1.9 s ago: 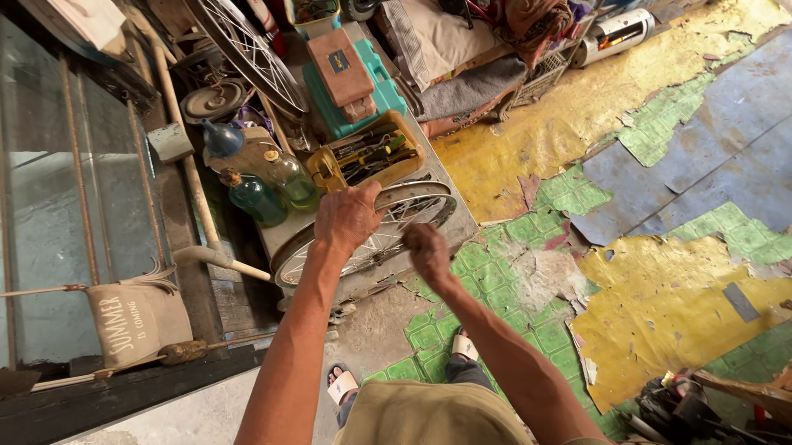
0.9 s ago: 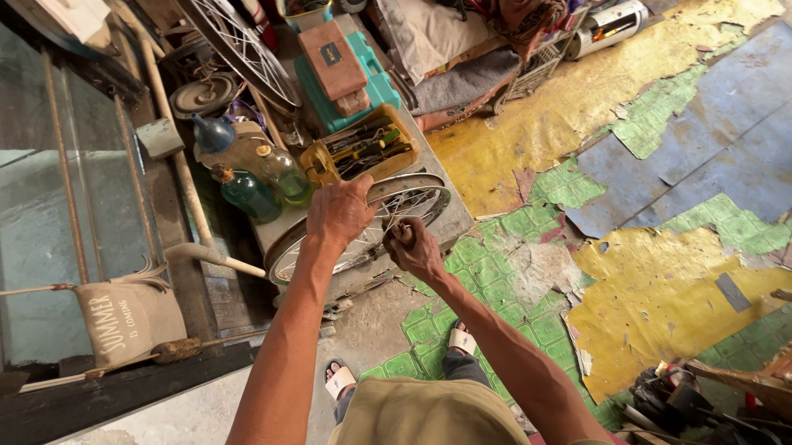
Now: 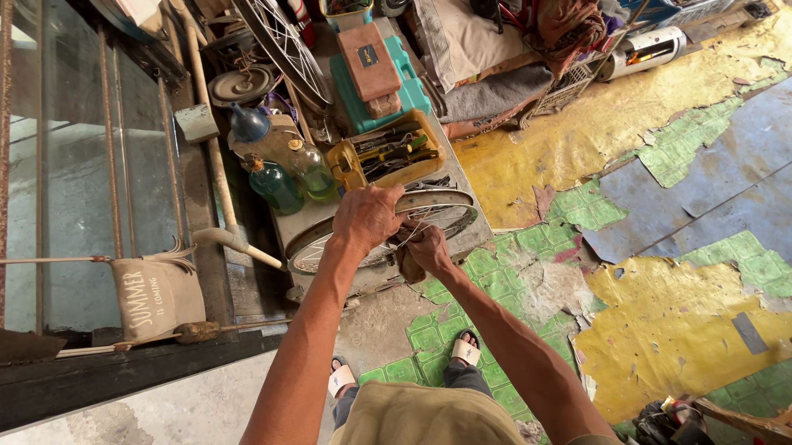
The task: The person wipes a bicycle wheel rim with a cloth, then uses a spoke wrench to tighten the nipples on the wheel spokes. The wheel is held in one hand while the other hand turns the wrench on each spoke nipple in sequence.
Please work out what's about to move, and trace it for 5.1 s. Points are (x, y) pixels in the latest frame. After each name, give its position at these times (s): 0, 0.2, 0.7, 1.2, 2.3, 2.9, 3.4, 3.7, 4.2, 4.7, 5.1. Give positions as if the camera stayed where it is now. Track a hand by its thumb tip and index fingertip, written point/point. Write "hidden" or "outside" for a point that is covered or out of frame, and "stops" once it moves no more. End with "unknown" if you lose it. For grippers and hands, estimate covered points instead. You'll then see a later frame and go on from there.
brown cloth rag: (411, 260) (410, 261) (413, 264) (412, 264) (403, 260) (434, 239) (441, 246) (415, 247) (421, 247) (420, 239) (430, 252)
right hand: (396, 231)/(394, 218) (393, 230)/(388, 223) (398, 244)/(381, 239) (398, 244)/(383, 237) (405, 243)/(399, 235) (425, 236)/(420, 218) (432, 243)/(444, 229) (403, 243)/(403, 245) (420, 243)/(417, 250) (415, 239)/(409, 241) (428, 244)/(426, 229)

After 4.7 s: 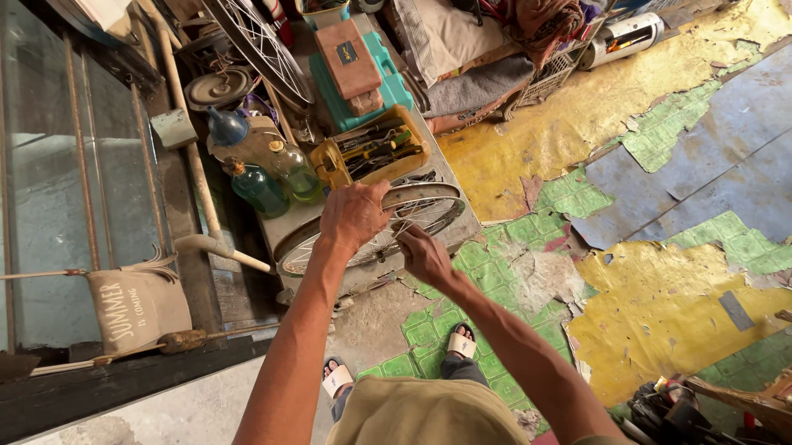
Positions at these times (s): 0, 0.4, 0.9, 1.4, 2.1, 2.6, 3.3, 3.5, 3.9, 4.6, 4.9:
spoked metal bicycle wheel: (370, 230) (365, 231) (362, 231) (359, 230) (363, 229) (368, 237) (365, 243) (360, 248) (364, 234) stops
brown cloth rag: (407, 235) (418, 248) (393, 260) (407, 244) (387, 264) (487, 238) (424, 296) (432, 290) (378, 281) (334, 303) (364, 275)
left hand: (395, 209)/(383, 200) (389, 211)/(373, 201) (379, 213)/(365, 200) (372, 210)/(359, 197) (381, 205)/(366, 191) (400, 231)/(358, 231) (360, 210)/(300, 190) (356, 215)/(333, 185) (363, 209)/(354, 173) (370, 203)/(359, 167) (375, 203)/(363, 166)
right hand: (402, 236)/(397, 238) (415, 239)/(413, 225) (375, 250)/(368, 239) (404, 239)/(401, 223) (386, 259)/(381, 261) (486, 228)/(483, 221) (425, 301)/(411, 298) (426, 290)/(438, 276) (383, 290)/(375, 281) (331, 302)/(312, 298) (359, 275)/(340, 265)

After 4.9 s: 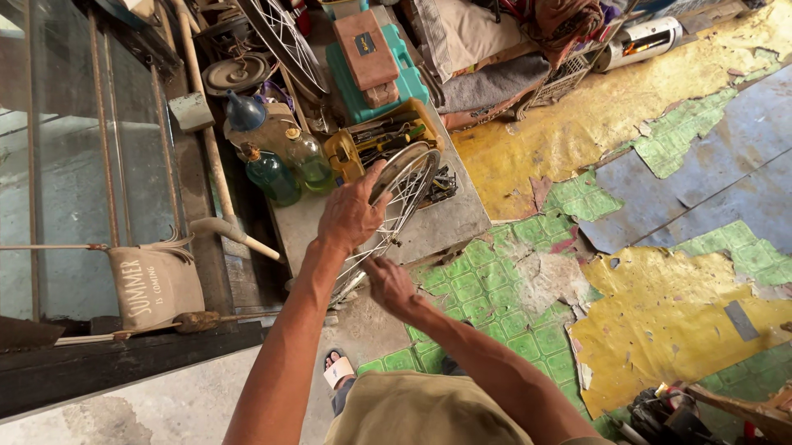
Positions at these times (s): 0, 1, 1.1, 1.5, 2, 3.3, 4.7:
spoked metal bicycle wheel: (381, 222) (379, 220) (379, 220) (380, 218) (380, 218) (369, 219) (373, 197)
brown cloth rag: (374, 267) (352, 300) (353, 301) (362, 300) (365, 299) (410, 226) (414, 226)
left hand: (390, 195)/(380, 158) (380, 196)/(375, 158) (381, 194)/(375, 156) (381, 193)/(375, 156) (382, 196)/(375, 159) (357, 204)/(341, 171) (368, 212)/(346, 175)
right hand: (370, 266)/(350, 256) (339, 267)/(352, 286) (339, 267)/(355, 285) (339, 271)/(356, 285) (342, 274)/(357, 285) (421, 210)/(432, 204) (448, 213)/(438, 187)

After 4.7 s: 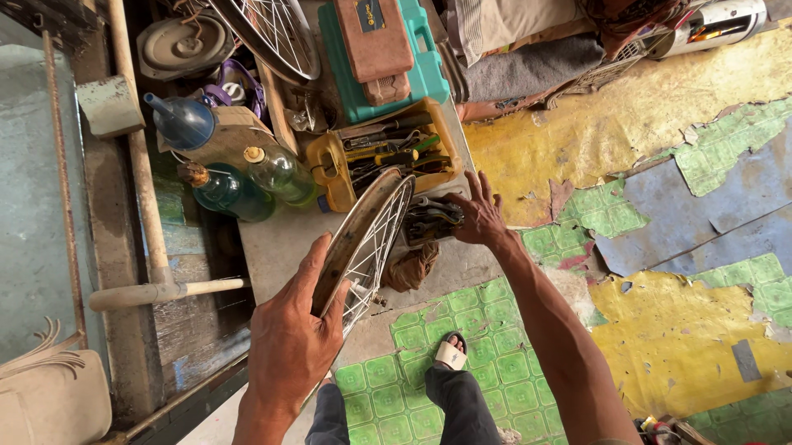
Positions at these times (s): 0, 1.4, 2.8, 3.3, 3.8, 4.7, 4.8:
spoked metal bicycle wheel: (356, 266) (368, 279) (367, 327) (368, 336) (368, 344) (350, 291) (354, 276)
left hand: (347, 287)/(320, 233) (344, 317)/(342, 263) (375, 405)/(374, 355) unknown
right hand: (454, 231)/(446, 198) (441, 233)/(435, 198) (401, 185)/(382, 162) (400, 192)/(385, 162) (414, 184)/(399, 159) (441, 258)/(427, 257) (438, 260)/(423, 256)

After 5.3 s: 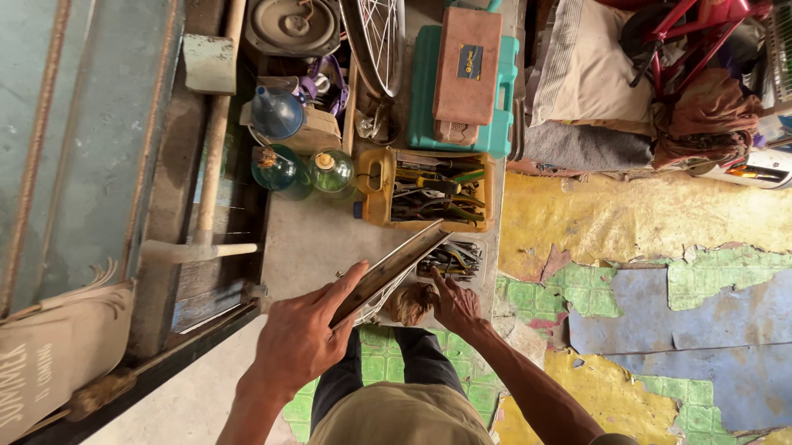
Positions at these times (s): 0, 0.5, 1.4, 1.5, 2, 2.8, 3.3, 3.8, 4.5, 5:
left hand: (358, 317)/(362, 258) (363, 303)/(371, 245) (366, 297)/(371, 242) (367, 295)/(370, 240) (361, 292)/(363, 238) (372, 284)/(378, 231) (372, 280)/(384, 230) (369, 254)/(372, 208) (372, 249)/(377, 205) (373, 246)/(375, 201)
right hand: (432, 296)/(432, 262) (424, 283)/(434, 262) (428, 258)/(428, 257) (427, 261)/(428, 259) (416, 262)/(423, 261) (410, 292)/(419, 283) (409, 291)/(414, 290) (320, 309)/(354, 282) (341, 293)/(366, 279) (319, 312)/(339, 305)

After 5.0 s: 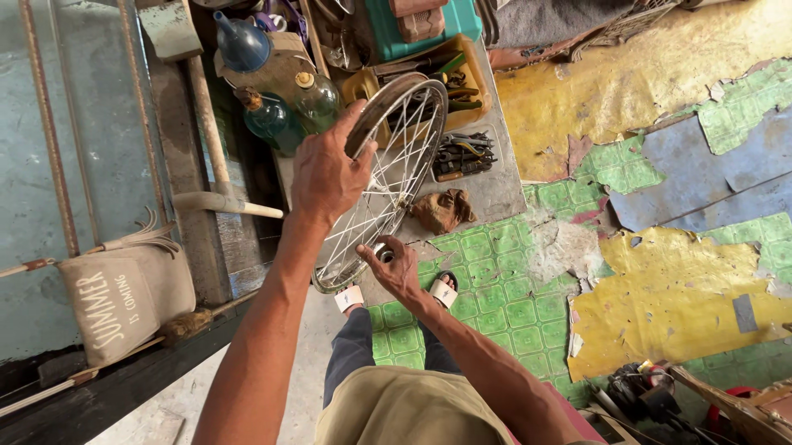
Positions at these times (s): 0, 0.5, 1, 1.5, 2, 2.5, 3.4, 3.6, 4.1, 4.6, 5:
small round metal spoke wrench: (384, 253) (378, 251) (382, 251) (401, 249) (395, 240) (393, 253) (389, 276) (380, 276) (377, 272) stops
right hand: (356, 248)/(374, 243) (352, 244)/(364, 257) (355, 247)/(367, 255) (373, 241)/(386, 229) (368, 238)/(386, 219) (406, 200)/(425, 160) (384, 268)/(381, 260) (381, 264)/(371, 263) (381, 284)/(370, 257) (378, 283)/(373, 257) (374, 270)/(371, 268)

